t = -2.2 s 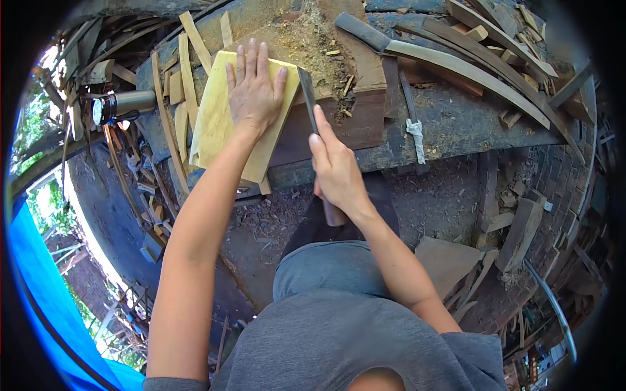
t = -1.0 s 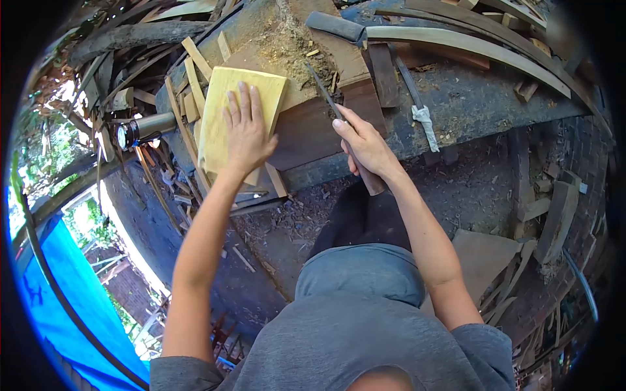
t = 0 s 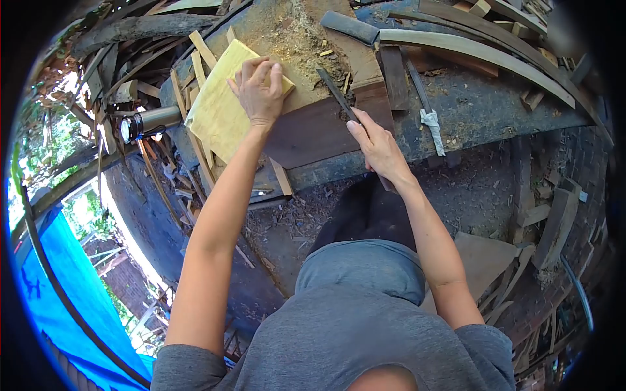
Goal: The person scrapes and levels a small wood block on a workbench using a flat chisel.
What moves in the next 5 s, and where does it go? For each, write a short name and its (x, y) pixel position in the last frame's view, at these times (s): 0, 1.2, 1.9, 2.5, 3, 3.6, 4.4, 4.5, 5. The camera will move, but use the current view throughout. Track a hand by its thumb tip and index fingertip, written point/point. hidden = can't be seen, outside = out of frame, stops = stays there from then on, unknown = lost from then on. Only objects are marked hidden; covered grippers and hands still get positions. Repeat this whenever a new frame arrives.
flat chisel with wooden handle: (346, 107) (296, 82) (290, 76) (325, 120) (312, 134) (301, 110) (311, 117) (296, 98) (299, 104)
left hand: (284, 69)/(279, 63) (252, 63)/(234, 50) unknown
right hand: (351, 121)/(352, 112) (316, 103)/(305, 80) (307, 103)/(298, 76) (341, 147)/(339, 116) (328, 169)/(321, 137) (323, 147)/(310, 113) (325, 145)/(315, 115) (315, 132)/(305, 103) (320, 139)/(308, 109)

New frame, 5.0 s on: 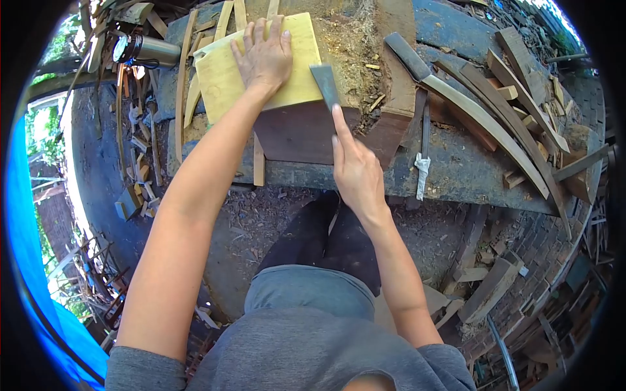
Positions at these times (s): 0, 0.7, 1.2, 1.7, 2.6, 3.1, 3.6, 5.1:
flat chisel with wooden handle: (333, 102) (326, 80) (331, 94) (318, 57) (330, 90) (315, 40) (332, 77) (340, 97)
right hand: (336, 145)/(339, 110) (330, 119)/(332, 89) (333, 133)/(336, 100) (325, 95)/(327, 69) (334, 126)/(336, 96) (322, 73)/(324, 51) (341, 110)/(339, 84) (356, 132)/(346, 109)

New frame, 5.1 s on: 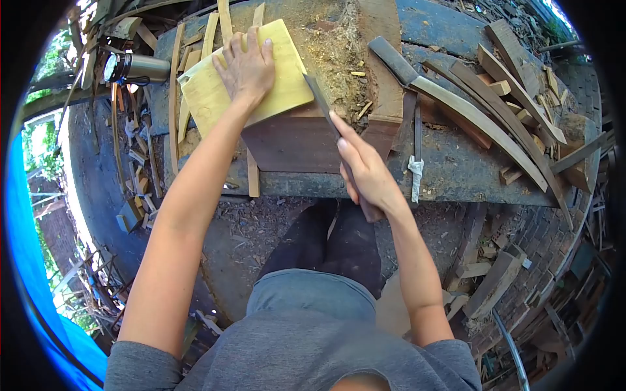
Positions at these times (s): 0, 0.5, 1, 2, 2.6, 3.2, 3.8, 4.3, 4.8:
flat chisel with wooden handle: (325, 109) (316, 85) (321, 98) (319, 92) (306, 67) (317, 87) (320, 98) (334, 124) (320, 97)
right hand: (342, 144)/(331, 120) (331, 116)/(319, 94) (339, 131)/(326, 108) (338, 123)/(326, 101) (323, 95)/(313, 76) (335, 118)/(323, 97) (337, 136)/(328, 109) (352, 162)/(341, 134) (337, 133)/(327, 106)

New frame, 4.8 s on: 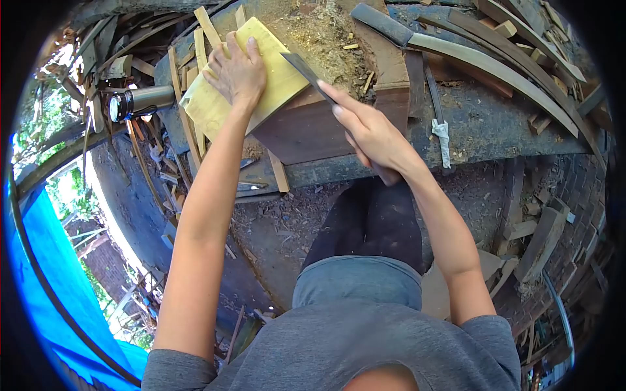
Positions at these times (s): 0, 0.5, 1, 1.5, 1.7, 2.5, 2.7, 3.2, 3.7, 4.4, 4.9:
flat chisel with wooden handle: (314, 81) (332, 99) (322, 89) (329, 100) (330, 100) (303, 65) (322, 90) (316, 84) (312, 78) (292, 62) (304, 75)
right hand: (341, 114)/(325, 87) (360, 134)/(342, 107) (352, 127)/(335, 100) (355, 134)/(340, 110) (351, 133)/(337, 104) (333, 101)/(318, 79) (348, 122)/(333, 100) (343, 118)/(327, 90) (337, 112)/(324, 82) (318, 95)/(305, 67) (331, 111)/(314, 80)

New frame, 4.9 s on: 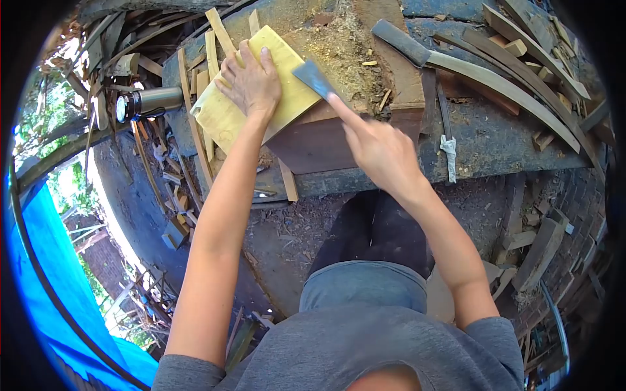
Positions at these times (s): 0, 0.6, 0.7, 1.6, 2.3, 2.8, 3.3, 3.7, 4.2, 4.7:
flat chisel with wooden handle: (325, 91) (334, 102) (334, 101) (320, 90) (306, 71) (320, 86) (310, 78) (318, 77) (318, 67) (296, 52)
left hand: (266, 50)/(242, 42) (258, 52)/(239, 42) (258, 52)/(240, 42) (256, 48)/(236, 43) (260, 44)/(239, 39) (260, 44)/(238, 41) (253, 44)/(233, 44) (257, 44)/(232, 48) (255, 42)/(230, 50) (248, 42)/(226, 52)
right hand: (350, 128)/(334, 97) (362, 139)/(343, 109) (358, 132)/(338, 103) (349, 127)/(330, 96) (336, 105)/(320, 78) (350, 124)/(333, 95) (336, 112)/(320, 84) (344, 112)/(325, 81) (351, 99)/(328, 71) (330, 77)/(305, 54)

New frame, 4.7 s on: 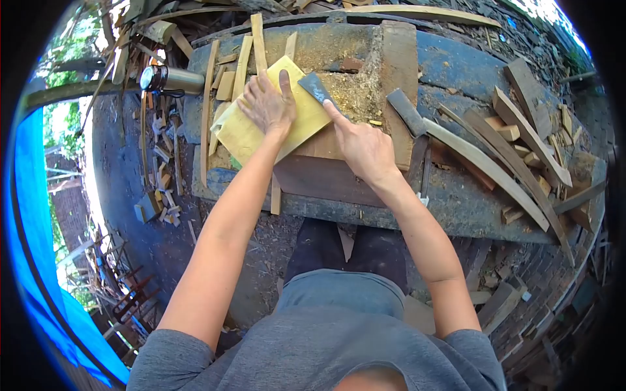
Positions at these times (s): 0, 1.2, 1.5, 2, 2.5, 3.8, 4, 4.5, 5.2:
square yellow wooden board: (271, 113) (272, 116) (274, 124) (296, 153) (320, 128) (326, 129) (329, 129) (330, 125) (327, 131)
flat chisel with wooden handle: (322, 97) (356, 173) (387, 197) (355, 179) (320, 131) (293, 163) (276, 142) (290, 169) (422, 209)
left hand: (285, 71)/(262, 69) (303, 83)/(279, 66) (294, 90)/(269, 68) (274, 155)/(272, 152) (271, 155)/(279, 158) (278, 148)/(274, 149) (278, 147)/(273, 147) (277, 149)/(275, 147) (340, 165)/(376, 157)
right hand: (342, 127)/(329, 101) (365, 207)/(362, 180) (388, 229)/(393, 201) (363, 215)/(365, 183) (334, 161)/(329, 132) (308, 190)/(295, 166) (295, 168)/(283, 144) (314, 194)/(301, 170) (413, 238)/(424, 217)

